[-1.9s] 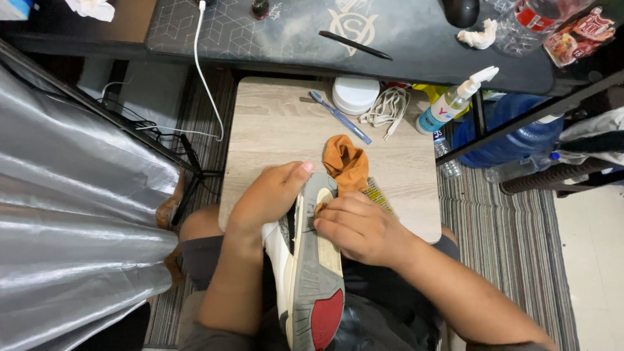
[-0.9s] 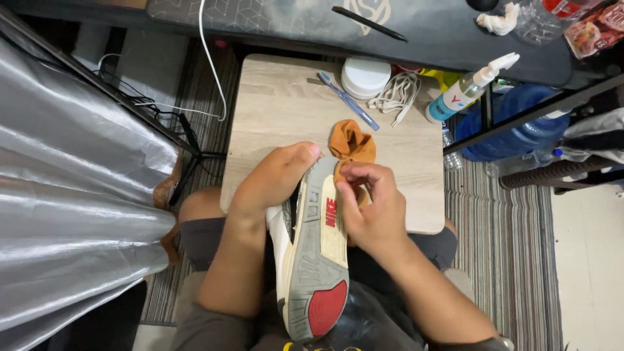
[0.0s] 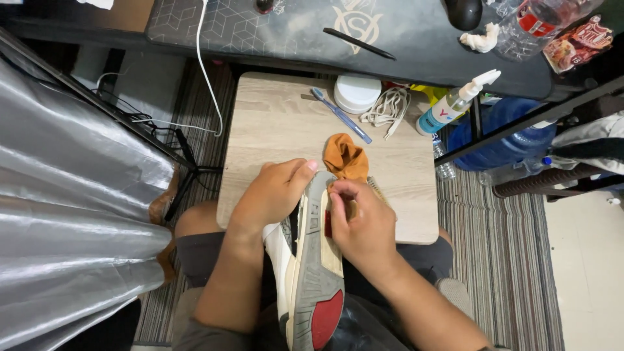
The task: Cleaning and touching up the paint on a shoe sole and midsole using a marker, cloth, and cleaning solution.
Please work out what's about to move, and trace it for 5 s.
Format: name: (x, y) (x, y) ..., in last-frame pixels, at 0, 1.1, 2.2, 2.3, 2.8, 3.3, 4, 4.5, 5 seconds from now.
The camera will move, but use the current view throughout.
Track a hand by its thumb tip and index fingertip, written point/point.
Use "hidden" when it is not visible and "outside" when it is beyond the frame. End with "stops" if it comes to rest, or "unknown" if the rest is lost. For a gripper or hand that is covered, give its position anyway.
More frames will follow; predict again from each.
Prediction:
left hand: (313, 162)/(304, 194) (319, 165)/(324, 181) (311, 166)/(317, 184) (312, 166)/(315, 185) (308, 167)/(304, 192) (307, 170)/(298, 194) (304, 170)/(293, 188) (302, 166)/(295, 187) (302, 169)/(284, 196)
right hand: (335, 192)/(335, 189) (329, 213)/(332, 220) (332, 203)/(325, 200) (332, 202)/(328, 201) (326, 204)/(327, 205) (331, 197)/(332, 197) (329, 201)/(330, 198) (329, 201)/(327, 199) (333, 223)/(328, 211)

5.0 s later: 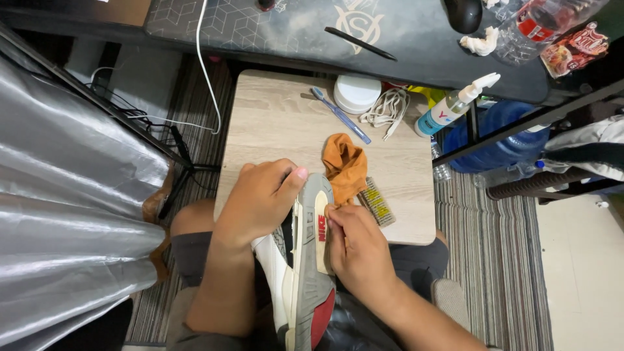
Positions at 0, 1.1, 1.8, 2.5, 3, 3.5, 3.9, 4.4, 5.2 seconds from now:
white Nike sneaker with grey and red sole: (302, 263) (306, 255) (311, 250) (306, 252) (299, 252) (295, 272) (286, 267) (290, 269) (306, 270)
orange cloth: (344, 170) (345, 168) (350, 169) (359, 187) (355, 195) (313, 193) (308, 202) (317, 206) (328, 197)
wooden scrub brush with yellow bristles: (377, 203) (377, 203) (377, 203) (377, 203) (377, 203) (377, 203) (371, 194) (415, 168) (410, 161)
left hand: (303, 168)/(284, 195) (302, 156)/(325, 173) (320, 161)/(334, 171) (309, 158)/(326, 172) (292, 161)/(315, 169) (274, 170)/(313, 161) (259, 179)/(300, 166) (263, 184)/(306, 171) (310, 193)/(324, 166)
right hand: (333, 223)/(329, 210) (348, 190)/(347, 184) (373, 150)/(368, 149) (379, 173)/(372, 169) (377, 219)/(387, 234) (302, 248)/(291, 236) (364, 194)/(378, 188) (407, 180)/(431, 165) (332, 210)/(313, 173)

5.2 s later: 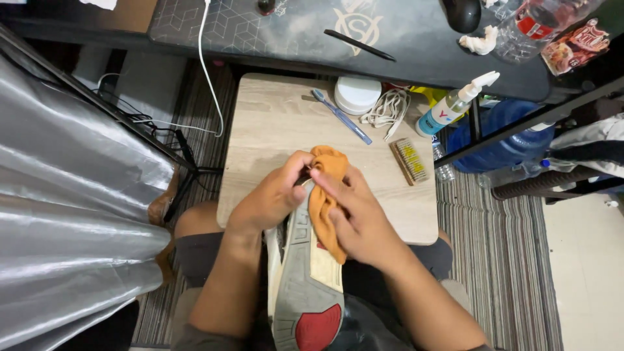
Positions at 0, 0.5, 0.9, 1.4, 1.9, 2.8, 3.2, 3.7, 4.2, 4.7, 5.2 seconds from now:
white Nike sneaker with grey and red sole: (306, 268) (315, 260) (317, 254) (320, 257) (322, 261) (326, 229) (324, 221) (326, 223) (323, 232) (323, 228) (323, 227)
orange cloth: (328, 195) (350, 188) (343, 181) (345, 185) (346, 184) (355, 158) (342, 163) (349, 162) (338, 167) (334, 161) (339, 158)
left hand: (309, 191)/(323, 165) (311, 182)/(327, 174) (328, 203)/(328, 167) (340, 220)/(333, 169) (336, 217)/(331, 171) (316, 228)/(280, 194) (330, 227)/(266, 196) (302, 202)/(284, 179) (324, 158)/(321, 181) (315, 157)/(319, 171) (312, 157)/(321, 166)
right hand: (332, 208)/(312, 172) (352, 174)/(344, 168) (349, 174)/(330, 161) (327, 207)/(335, 171) (329, 204)/(339, 170) (356, 164)/(358, 159) (345, 176)/(347, 164) (357, 171)/(360, 166) (326, 192)/(338, 169) (322, 183)/(332, 166) (347, 165)/(340, 158)

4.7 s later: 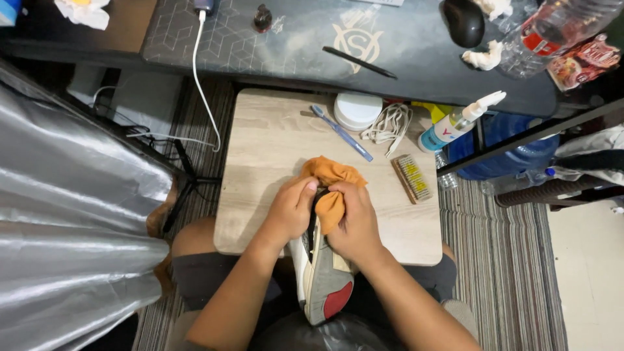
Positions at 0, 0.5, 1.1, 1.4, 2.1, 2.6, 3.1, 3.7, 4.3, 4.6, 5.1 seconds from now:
white Nike sneaker with grey and red sole: (323, 255) (322, 254) (317, 260) (321, 255) (321, 255) (323, 255) (331, 257) (339, 263) (343, 262) (342, 260) (335, 261)
orange cloth: (333, 185) (339, 181) (336, 205) (341, 188) (333, 193) (328, 190) (361, 201) (378, 228) (379, 257) (372, 248) (376, 230)
left hand: (314, 181)/(318, 194) (310, 180)/(320, 188) (306, 182)/(321, 182) (306, 180)/(318, 184) (306, 180)/(314, 194) (313, 178)/(318, 191) (322, 200)/(331, 197) (328, 226)/(331, 212) (333, 226)/(333, 213) (331, 229)/(332, 214) (323, 223)/(327, 211)
right hand: (321, 208)/(331, 190) (347, 188)/(340, 181) (327, 230)/(325, 219) (356, 205)/(349, 196) (347, 182)/(331, 167) (330, 190)/(331, 177) (371, 193)/(363, 192) (376, 246)/(383, 223) (361, 269)/(375, 240) (365, 233)/(368, 240) (373, 234)/(381, 208)

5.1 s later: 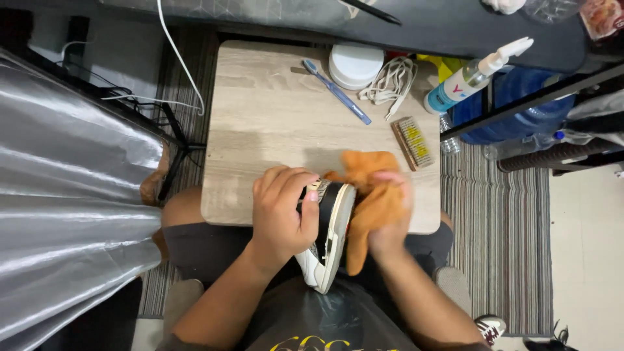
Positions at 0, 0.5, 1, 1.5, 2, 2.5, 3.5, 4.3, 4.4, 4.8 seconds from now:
white Nike sneaker with grey and red sole: (327, 232) (313, 231) (311, 224) stops
orange cloth: (371, 198) (349, 218) (351, 211) (337, 186) (347, 199) (349, 199) (349, 199) (347, 193) (348, 192) (376, 189)
left hand: (314, 192)/(318, 179) (299, 184)/(309, 176) (284, 160)/(298, 159) (283, 163)/(299, 161) (288, 164)/(305, 161) (289, 163)/(306, 160) (287, 162)/(304, 161) (288, 153)/(306, 156) stops
right hand: (369, 203)/(378, 175) (326, 245)/(342, 213) (354, 191)/(357, 172) (315, 187)/(324, 163) (325, 199)/(332, 174) (330, 197)/(337, 165) (333, 188)/(339, 169) (337, 184)/(344, 171) (339, 180)/(345, 174) (378, 188)/(377, 165)

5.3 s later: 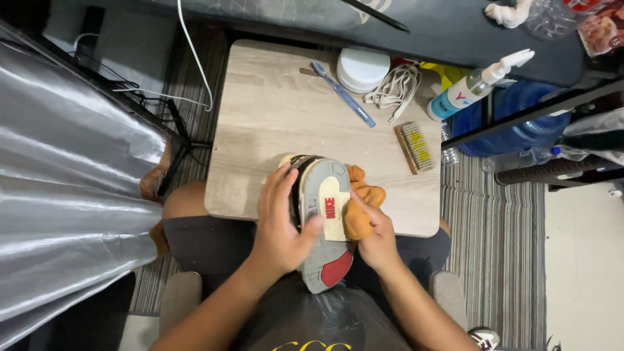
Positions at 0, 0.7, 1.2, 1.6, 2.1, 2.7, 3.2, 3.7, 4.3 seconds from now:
white Nike sneaker with grey and red sole: (324, 220) (318, 223) (321, 227) (329, 228) (328, 216) (332, 226) (307, 219) stops
orange cloth: (362, 205) (352, 238) (354, 238) (387, 252) (342, 247) (415, 179) (350, 161) (329, 133) (327, 137)
spray bottle with blue and white label: (468, 91) (468, 91) (468, 91) (468, 91) (468, 91) (468, 91) (468, 91) (468, 91) (481, 84)
left hand: (322, 217)/(294, 171) (322, 213)/(307, 152) (335, 219)/(319, 156) (321, 223)/(317, 168) (319, 224)/(312, 161) (298, 213)/(313, 159) (246, 206)/(279, 160) (249, 194)/(273, 160) (261, 184)/(279, 160)
right hand: (351, 212)/(350, 187) (333, 248)/(331, 221) (329, 241)/(338, 222) (351, 263)/(369, 229) (319, 256)/(318, 241) (383, 170)/(380, 156) (349, 196)/(360, 163) (349, 138)/(336, 122) (479, 63)/(534, 59)

